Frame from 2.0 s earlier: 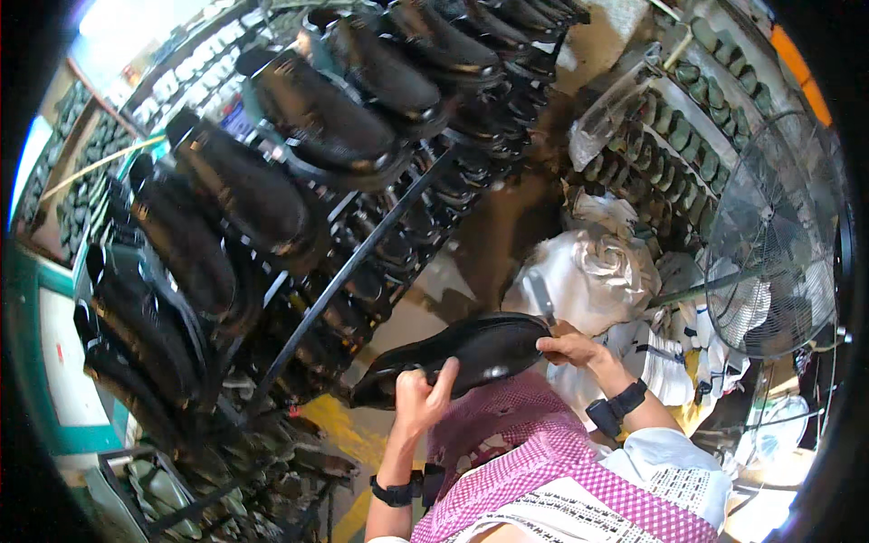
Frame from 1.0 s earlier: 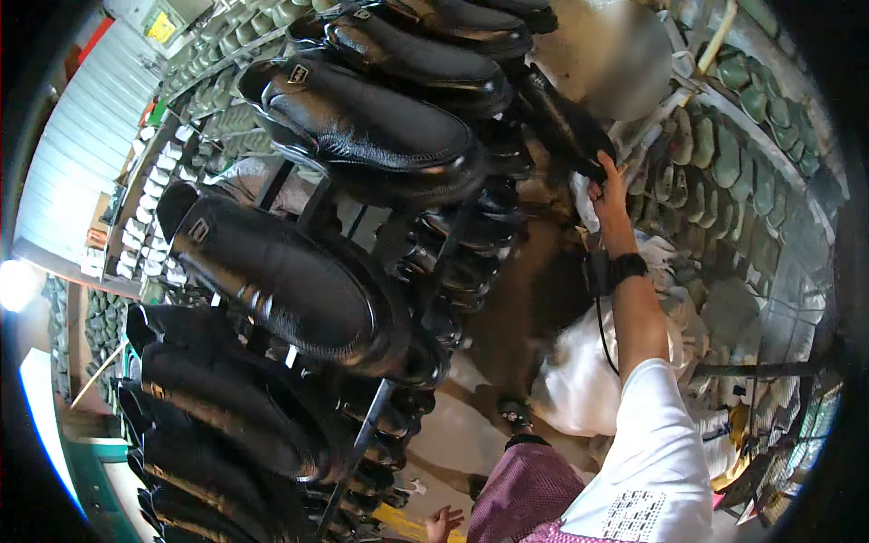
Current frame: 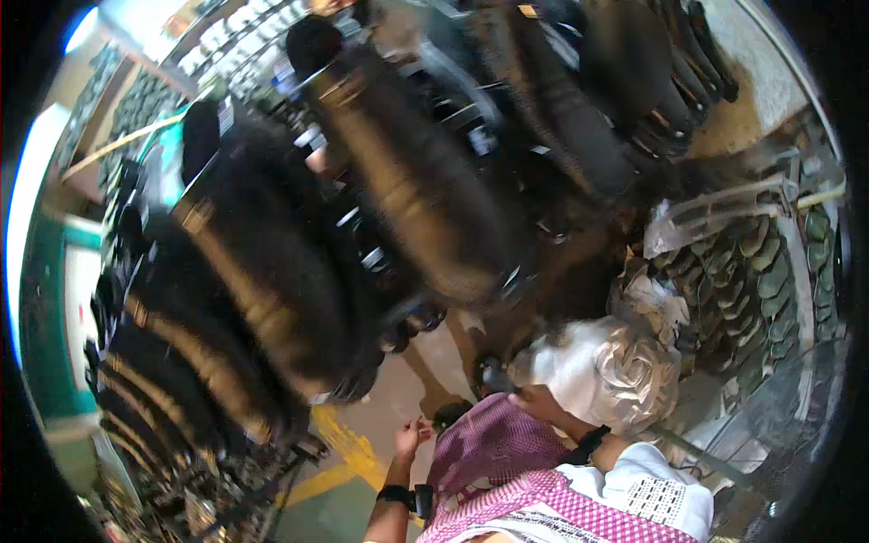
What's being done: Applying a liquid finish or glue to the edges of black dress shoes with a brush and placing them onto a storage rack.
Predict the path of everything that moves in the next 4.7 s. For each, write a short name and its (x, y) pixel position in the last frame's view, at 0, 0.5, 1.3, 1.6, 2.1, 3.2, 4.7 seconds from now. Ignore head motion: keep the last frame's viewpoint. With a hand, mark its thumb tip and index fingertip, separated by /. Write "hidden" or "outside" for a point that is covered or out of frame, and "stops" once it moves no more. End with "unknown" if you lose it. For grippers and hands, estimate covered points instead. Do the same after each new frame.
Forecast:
small wooden-handled brush: (505, 386) (385, 450) (388, 495) (403, 493) (420, 512) (393, 514) (389, 507)
left hand: (416, 418)/(422, 418) (392, 476)/(405, 463) (391, 485)/(400, 483) (409, 491)/(416, 486) (420, 505)/(427, 499) (396, 504)/(403, 504) (392, 500)/(400, 501)
right hand: (514, 396)/(514, 394) (408, 463)/(400, 439) (492, 205)/(507, 177) (389, 265)/(382, 253) (417, 210)/(410, 197) (520, 188)/(523, 188) (537, 217)/(554, 209)

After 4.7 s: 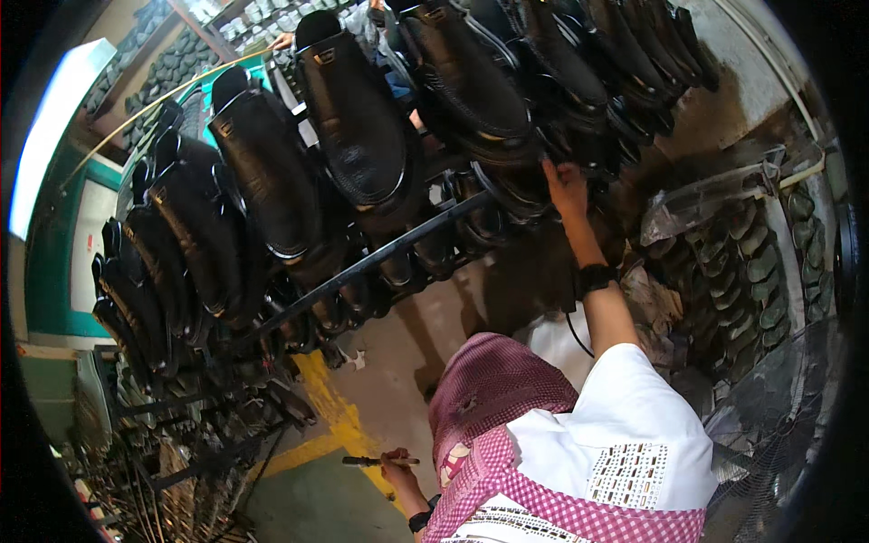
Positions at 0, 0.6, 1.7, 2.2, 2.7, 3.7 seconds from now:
small wooden-handled brush: (377, 462) (462, 334) (531, 231) (511, 239) (532, 263) hidden
left hand: (381, 454)/(390, 455) (442, 333)/(441, 312) (509, 227)/(539, 191) (482, 226)/(513, 198) (509, 246)/(527, 216) (564, 183)/(592, 157)
right hand: (544, 164)/(558, 164) (536, 156)/(543, 148) (502, 139)/(500, 132) (490, 158)/(489, 158) (585, 139)/(604, 131) (547, 105)/(546, 102)

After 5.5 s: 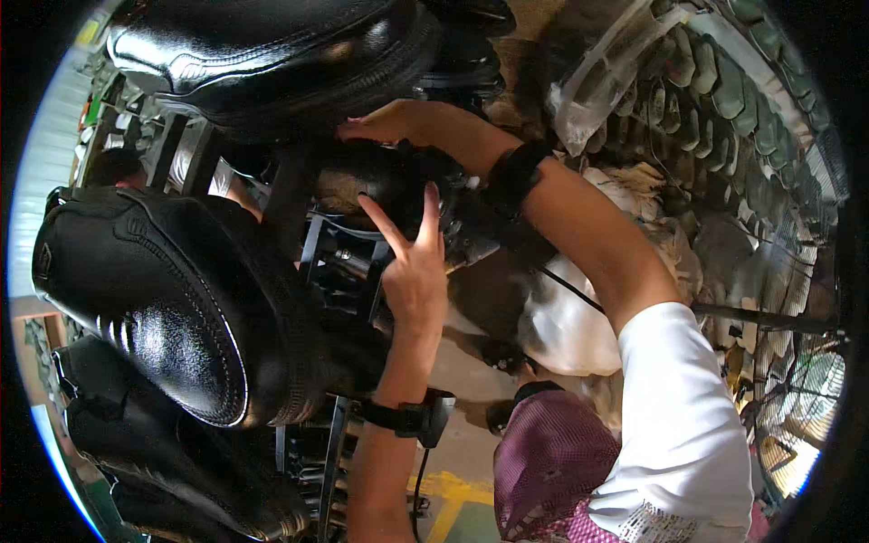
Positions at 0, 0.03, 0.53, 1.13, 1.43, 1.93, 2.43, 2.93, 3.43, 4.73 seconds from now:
small wooden-handled brush: (466, 257) (464, 256) (474, 260) (495, 459) (476, 471) (476, 495) (486, 514) (499, 537) outside outside
left hand: (433, 233)/(424, 188) (431, 234)/(422, 188) (431, 241)/(424, 203) (461, 451)/(453, 439) (456, 469)/(451, 460) (469, 506)/(470, 499) (485, 526)/(488, 516) outside/(513, 533) outside unknown
right hand: (328, 134)/(351, 142) (325, 135)/(346, 143) (343, 125)/(349, 117) (403, 194)/(418, 163) (425, 236)/(444, 220) (358, 368)/(366, 324) (424, 374)/(429, 369) (480, 502)/(480, 492) (458, 519)/(460, 508) outside

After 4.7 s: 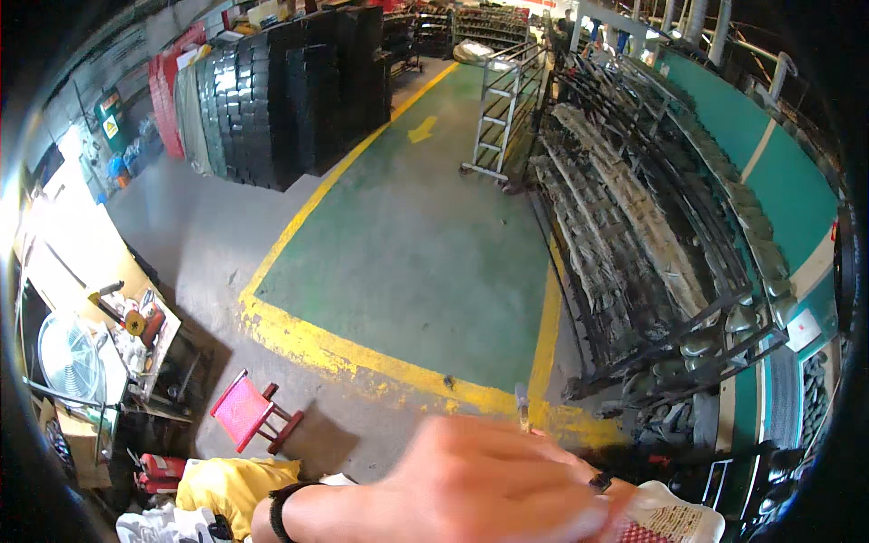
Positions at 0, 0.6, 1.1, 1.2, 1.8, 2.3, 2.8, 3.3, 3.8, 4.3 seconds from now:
small wooden-handled brush: (523, 411) (497, 323) (426, 312) (407, 312) (322, 295) (281, 275) (266, 245) (266, 253) (253, 250) (213, 268)
left hand: (538, 497)/(512, 505) (565, 180)/(549, 171) (219, 199)/(240, 194) (174, 222)/(189, 208) (106, 262)/(108, 255) (132, 221)/(132, 219) (148, 176)/(147, 176) (129, 166)/(133, 160) (113, 188)/(117, 186) (82, 223)/(85, 224)
right hand: (519, 433)/(515, 436) (494, 334)/(491, 340) (428, 319)/(427, 325) (409, 319)/(409, 325) (322, 302)/(324, 306) (281, 283)/(284, 286) (265, 251)/(266, 254) (266, 257)/(266, 261) (252, 255)/(253, 259) (211, 273)/(212, 276)

